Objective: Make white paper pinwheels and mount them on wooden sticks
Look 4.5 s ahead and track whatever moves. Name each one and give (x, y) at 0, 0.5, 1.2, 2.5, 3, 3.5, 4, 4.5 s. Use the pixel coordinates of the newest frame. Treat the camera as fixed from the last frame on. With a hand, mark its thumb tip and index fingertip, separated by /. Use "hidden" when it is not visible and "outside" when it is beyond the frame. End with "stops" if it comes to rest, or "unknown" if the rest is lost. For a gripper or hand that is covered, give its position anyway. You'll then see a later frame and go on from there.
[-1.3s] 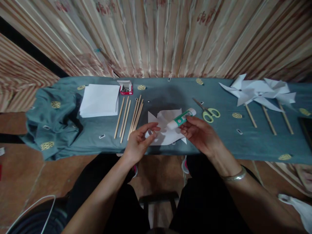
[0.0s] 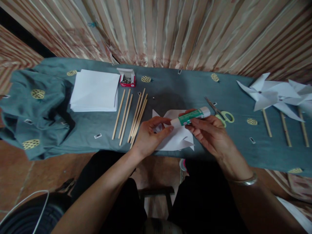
green and white glue stick: (191, 117) (190, 116) (195, 115) (179, 123) (178, 124) (180, 127) (182, 125) (181, 123)
left hand: (173, 127)/(172, 124) (171, 127)/(172, 124) (170, 130)/(172, 129) (171, 137)/(171, 140) stops
right hand: (190, 119)/(187, 113) (189, 117)/(188, 114) (189, 117)/(192, 115) (174, 128)/(174, 122) (174, 131)/(173, 126) (176, 132)/(173, 127) (176, 131)/(175, 126) (176, 129)/(175, 122)

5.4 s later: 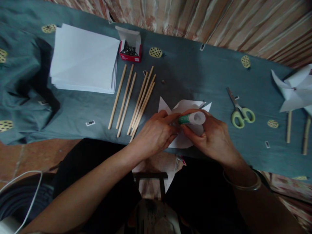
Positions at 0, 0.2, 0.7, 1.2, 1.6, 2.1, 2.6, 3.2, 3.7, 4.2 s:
green and white glue stick: (190, 119) (190, 120) (195, 121) (236, 103) (205, 113) (190, 121) (182, 129) (111, 99) (94, 101) (96, 102)
translucent glue stick cap: hidden hidden hidden (169, 125) (171, 121) (168, 126) (162, 134) (96, 110) (79, 110) (82, 110)
left hand: (177, 133)/(175, 136) (176, 134)/(175, 135) (177, 134)/(176, 135) (178, 128)/(188, 114) (187, 130)/(188, 103) (179, 133)/(184, 109) (177, 138)/(182, 119) (112, 107)/(114, 91) (101, 107)/(86, 84) (172, 155)/(184, 146)
right hand: (184, 125)/(181, 117) (184, 127)/(181, 119) (188, 128)/(185, 121) (236, 104)/(235, 104) (205, 115)/(200, 111) (187, 127)/(186, 117) (177, 138)/(179, 127) (202, 128)/(197, 118) (205, 143)/(196, 132) (188, 146)/(186, 145)

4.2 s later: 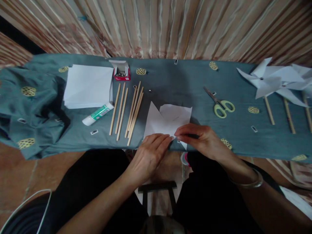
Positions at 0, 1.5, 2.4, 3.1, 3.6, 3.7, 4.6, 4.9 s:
left hand: (166, 149)/(174, 139) (165, 144)/(174, 137) stops
right hand: (176, 138)/(176, 139) (174, 132)/(163, 127) (191, 114)/(193, 105) (176, 126)/(168, 125) (176, 128)/(170, 127) (176, 128)/(169, 127) (175, 132)/(166, 126) (170, 132)/(163, 128)

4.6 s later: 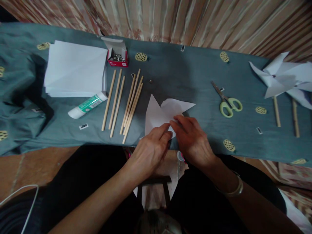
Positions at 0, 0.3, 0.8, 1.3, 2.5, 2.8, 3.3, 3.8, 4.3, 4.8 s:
right hand: (176, 130)/(167, 123) (171, 130)/(163, 125) (182, 128)/(170, 122) (181, 107)/(170, 100) (172, 116)/(166, 118) (170, 113)/(164, 116) (172, 108)/(165, 104) (175, 114)/(167, 117) (171, 116)/(167, 116) (168, 115)/(167, 114)

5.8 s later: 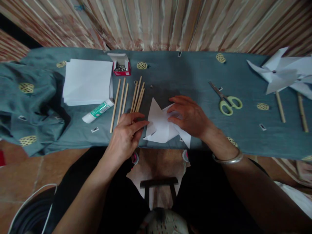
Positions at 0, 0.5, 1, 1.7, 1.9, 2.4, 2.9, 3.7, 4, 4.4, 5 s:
left hand: (141, 127)/(149, 124) (160, 120)/(160, 123) (161, 117)/(161, 121) (162, 117)/(162, 120) (162, 117)/(162, 120) (162, 118)/(162, 121) (161, 117)/(163, 113) (149, 116)/(142, 98) (147, 121)/(138, 105) (154, 119)/(142, 102) (163, 120)/(153, 94)
right hand: (169, 117)/(166, 114) (169, 118)/(167, 114) (169, 117)/(166, 114) (171, 113)/(167, 114) (171, 113)/(166, 114) (167, 118)/(167, 114) (167, 118)/(167, 113) (167, 119)/(167, 96) (166, 118)/(164, 102) (166, 117)/(164, 109) (167, 117)/(165, 109)

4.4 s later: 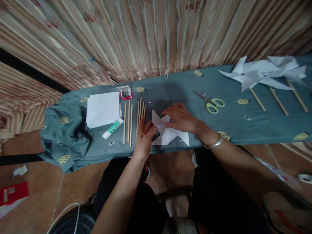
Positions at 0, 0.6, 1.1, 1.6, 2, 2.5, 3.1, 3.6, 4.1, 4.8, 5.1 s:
white paper pinwheel sheet: (166, 127) (167, 127) (167, 127) (168, 127) (170, 126) (170, 128) (172, 129) (173, 131) (172, 129) (169, 124) (169, 123)
left hand: (156, 127)/(145, 116) (164, 127)/(152, 108) (165, 128)/(157, 109) (165, 128)/(156, 107) (171, 127)/(157, 105) (173, 128)/(156, 106) (171, 131)/(161, 108) (174, 131)/(164, 111) (172, 128)/(162, 110) (168, 124)/(158, 110) (167, 124)/(157, 111)
right hand: (166, 124)/(163, 118) (167, 124)/(164, 118) (168, 124)/(165, 117) (168, 123)/(164, 118) (169, 125)/(165, 118) (169, 127)/(166, 119) (171, 129)/(168, 121) (172, 130)/(168, 122) (171, 131)/(168, 117) (177, 112)/(176, 103) (174, 117)/(172, 109)

